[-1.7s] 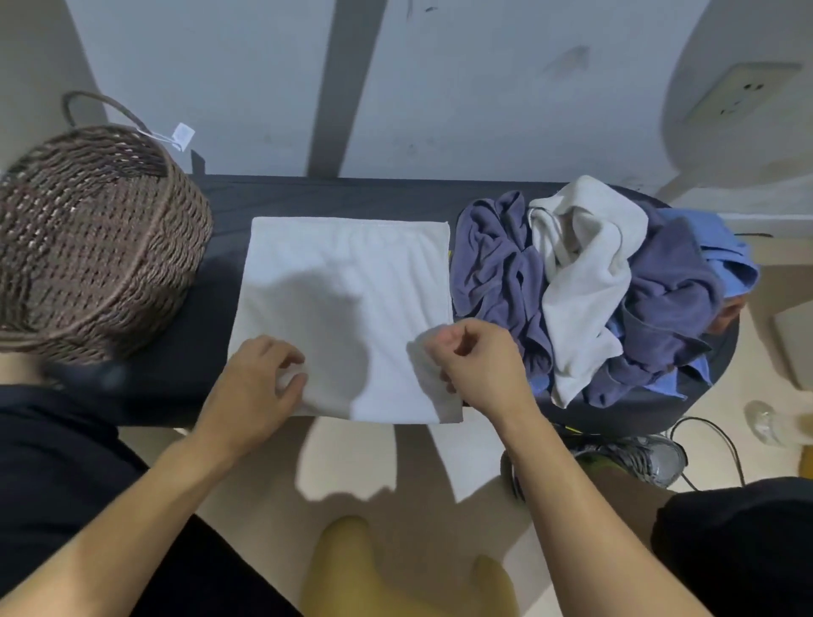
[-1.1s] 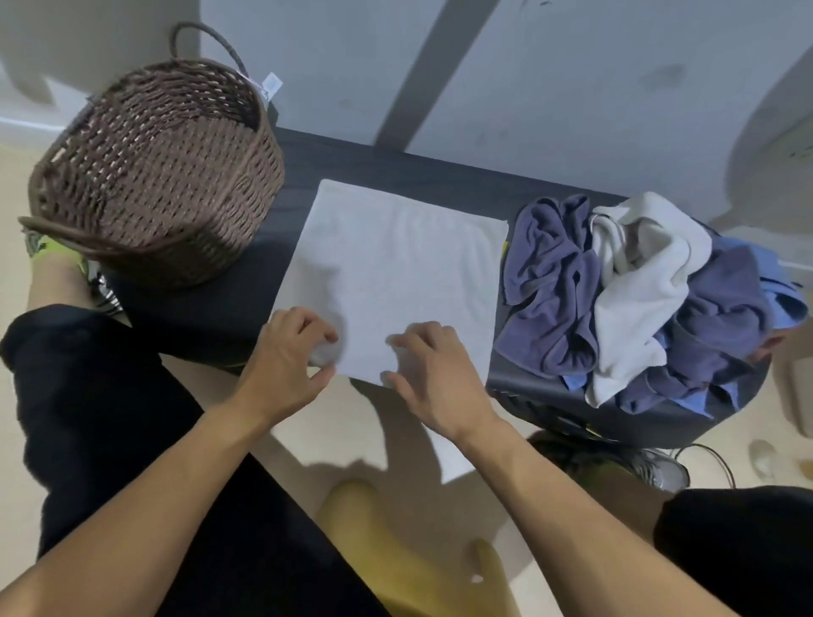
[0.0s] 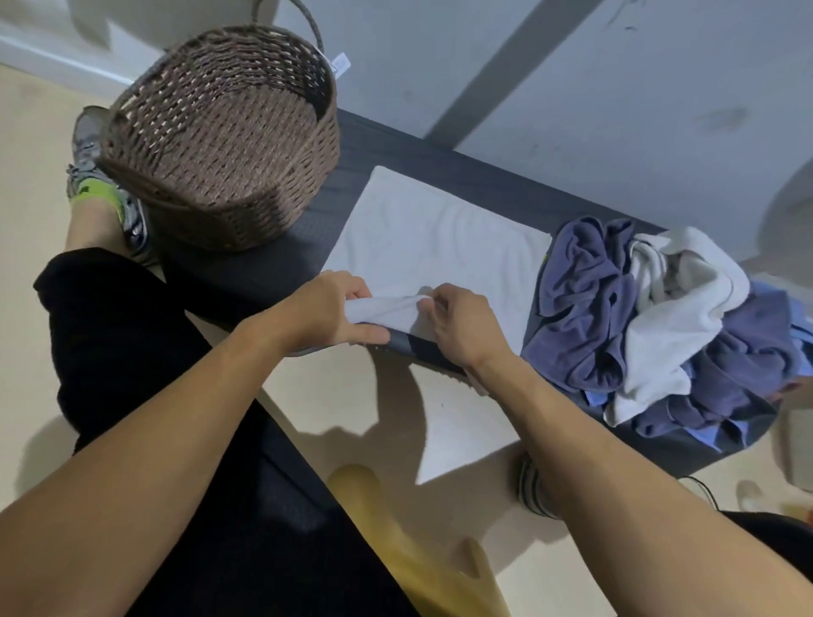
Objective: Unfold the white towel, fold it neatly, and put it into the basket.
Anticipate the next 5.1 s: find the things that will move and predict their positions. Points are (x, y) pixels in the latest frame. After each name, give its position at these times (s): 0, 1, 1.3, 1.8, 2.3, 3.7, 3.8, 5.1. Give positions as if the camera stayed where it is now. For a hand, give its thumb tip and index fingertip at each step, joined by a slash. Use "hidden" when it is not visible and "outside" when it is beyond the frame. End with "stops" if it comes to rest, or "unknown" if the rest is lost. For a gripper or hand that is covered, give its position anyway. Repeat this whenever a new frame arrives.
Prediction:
white towel: (429, 270) (434, 302) (440, 297) (457, 312) (460, 311) (419, 311) stops
left hand: (384, 335)/(364, 315) (362, 298)/(367, 302) (349, 278)/(351, 290) (351, 296)/(358, 304) (385, 260)/(378, 270) (364, 227)/(356, 215) (354, 240)/(341, 229) (484, 323)/(493, 287)
right hand: (429, 299)/(435, 313) (498, 372)/(522, 355) (543, 339)/(548, 340) (572, 319)/(582, 328) (548, 324)/(559, 328) (537, 318)/(538, 339) (533, 319)/(540, 357) (518, 347)/(524, 357)

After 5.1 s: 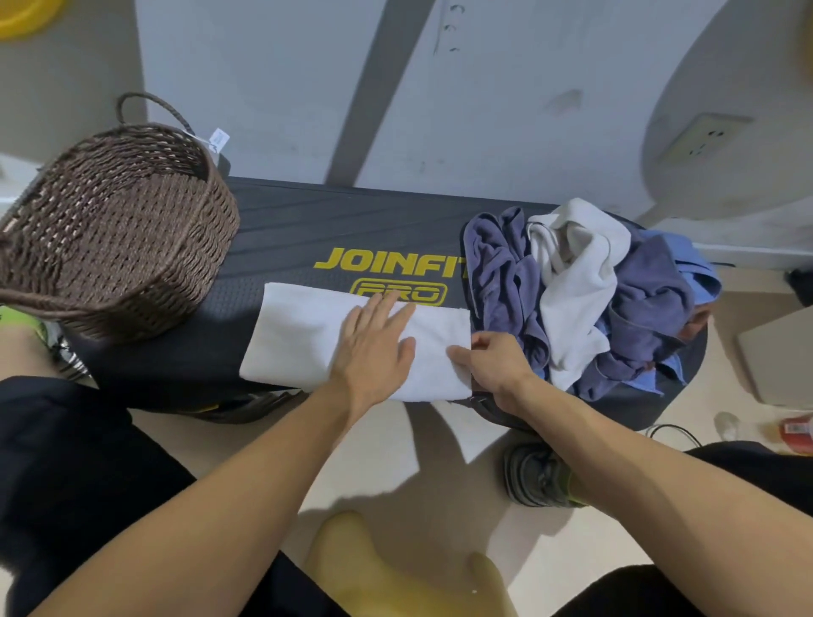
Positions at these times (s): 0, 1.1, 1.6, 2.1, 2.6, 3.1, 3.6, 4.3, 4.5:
white towel: (356, 342) (363, 341) (332, 331) (307, 333) (304, 338) (319, 324) (449, 368) (406, 330) (403, 330)
left hand: (408, 337)/(410, 300) (390, 313)/(401, 309) (324, 309)/(321, 307) (275, 306)/(270, 298) (280, 355)/(255, 359) (312, 343)/(296, 322) (429, 332)/(426, 296) (369, 335)/(381, 317) (386, 378)/(391, 347)
right hand: (447, 350)/(456, 358) (424, 335)/(456, 341) (373, 330)/(362, 324) (324, 355)/(331, 340) (321, 368)/(318, 329) (328, 375)/(307, 268) (505, 378)/(486, 353) (439, 340)/(421, 309) (435, 358)/(441, 344)

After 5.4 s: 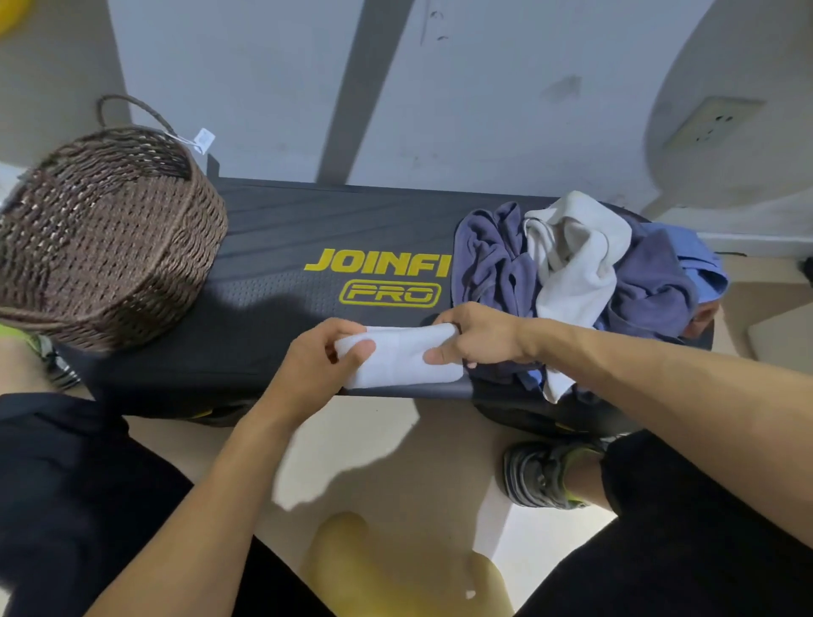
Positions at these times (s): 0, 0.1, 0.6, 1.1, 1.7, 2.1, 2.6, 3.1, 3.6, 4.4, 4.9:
white towel: (399, 356) (400, 352) (397, 348) (397, 347) (403, 349) (412, 341) (441, 301) (366, 294) (119, 201) (95, 287) (70, 287)
left hand: (367, 346)/(368, 337) (372, 365)/(363, 342) (355, 328)/(341, 346) (353, 328)/(337, 339) (361, 324)/(350, 358) (387, 314)/(381, 332) (434, 269)/(428, 240) (356, 239)/(358, 237) (89, 179)/(103, 171) (73, 262)/(92, 251) (72, 266)/(76, 248)
right hand: (427, 357)/(438, 353) (426, 348)/(436, 341) (425, 335)/(453, 318) (426, 326)/(457, 323) (432, 338)/(460, 343) (444, 338)/(465, 350) (411, 342)/(415, 295) (338, 274)/(364, 293) (151, 196)/(173, 208) (123, 293)/(136, 274) (120, 302)/(112, 268)

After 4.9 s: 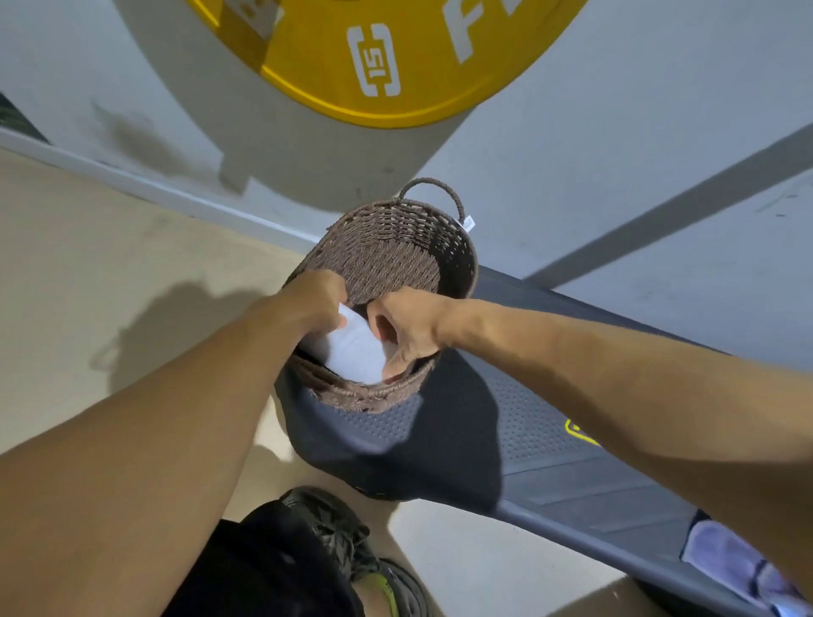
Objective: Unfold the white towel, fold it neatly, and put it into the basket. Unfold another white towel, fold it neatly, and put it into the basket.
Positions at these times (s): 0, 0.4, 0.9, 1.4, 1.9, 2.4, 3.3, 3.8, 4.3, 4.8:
white towel: (348, 346) (392, 346) stops
white towel: outside outside outside outside outside (743, 503) (742, 486) outside outside (779, 472)
left hand: (340, 318)/(341, 299) (523, 301)/(516, 295) outside outside outside (657, 429)/(671, 402) (764, 443)/(766, 436) outside outside outside/(764, 460)
right hand: (388, 376)/(384, 337) (644, 364)/(646, 357) outside outside outside (781, 516)/(762, 462) (784, 455)/(760, 419) outside outside outside

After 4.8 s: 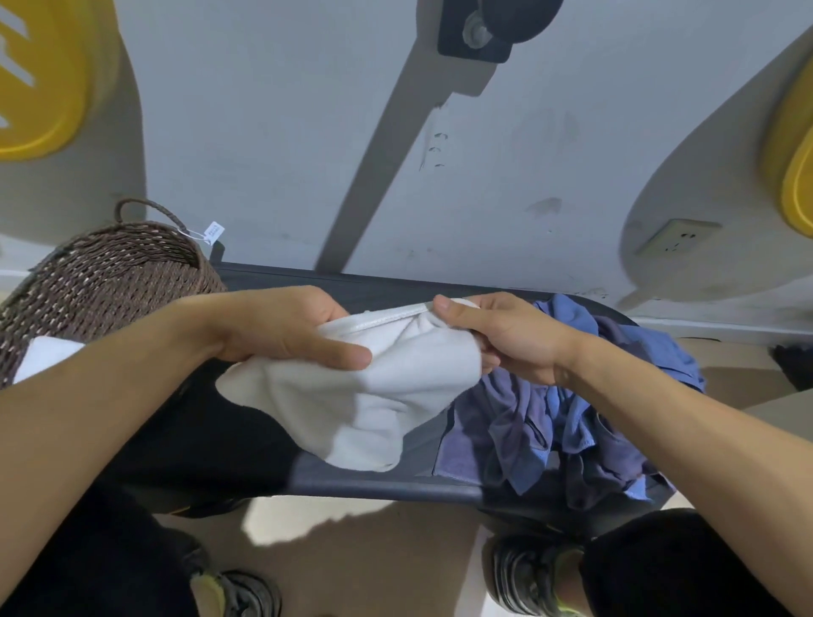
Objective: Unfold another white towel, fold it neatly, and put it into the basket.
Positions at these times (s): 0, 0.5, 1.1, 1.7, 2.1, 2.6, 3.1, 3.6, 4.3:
white towel: (365, 379) (367, 360) (382, 360) (381, 359) (378, 344) (378, 358) (377, 318) (384, 329) (382, 344)
left hand: (370, 366)/(349, 373) (297, 295)/(291, 309) (308, 289)/(284, 264) (340, 396)/(336, 399) (285, 318)/(294, 332) (336, 409)/(333, 412) (317, 281)/(318, 302) (374, 341)/(358, 351) (402, 343)/(399, 338)
right hand: (431, 302)/(439, 345) (437, 321)/(438, 329) (435, 331)/(440, 341) (415, 401)/(423, 398) (429, 365)/(450, 381) (413, 406)/(430, 398) (431, 302)/(443, 313) (382, 389)/(387, 363) (379, 332)/(391, 335)

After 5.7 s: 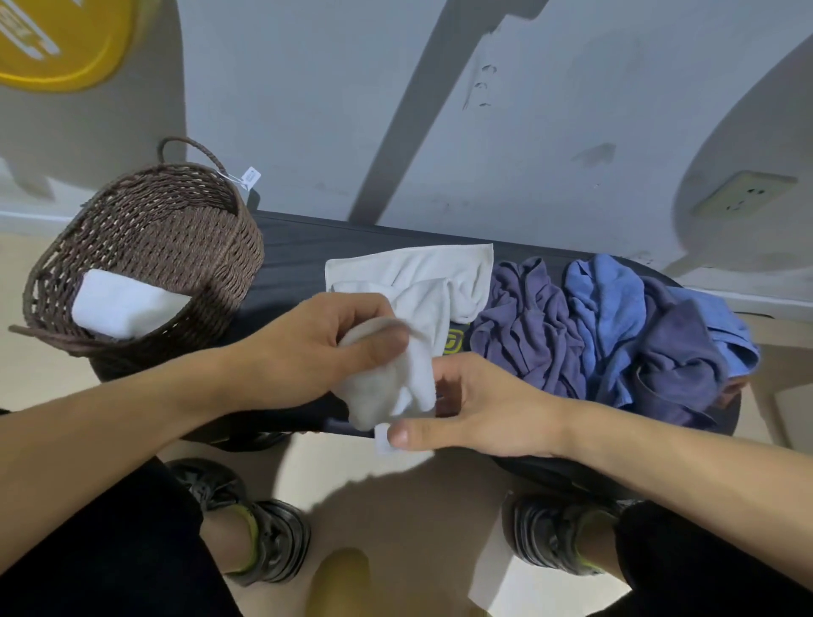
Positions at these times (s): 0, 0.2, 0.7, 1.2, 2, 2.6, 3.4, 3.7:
white towel: (404, 324) (399, 348) (410, 325) (406, 314) (412, 291) (410, 310) (393, 303) (422, 308)
left hand: (407, 336)/(380, 361) (388, 276)/(351, 323) (317, 239)/(290, 281) (346, 317)/(323, 332) (334, 268)/(331, 277) (356, 306)/(352, 313) (306, 323)/(305, 326) (311, 344)/(309, 352)
right hand: (392, 431)/(391, 411) (407, 410)/(404, 415) (501, 348)/(486, 357) (477, 302)/(471, 303) (454, 309)/(462, 307) (433, 366)/(448, 370) (461, 300)/(459, 308) (534, 262)/(520, 267)

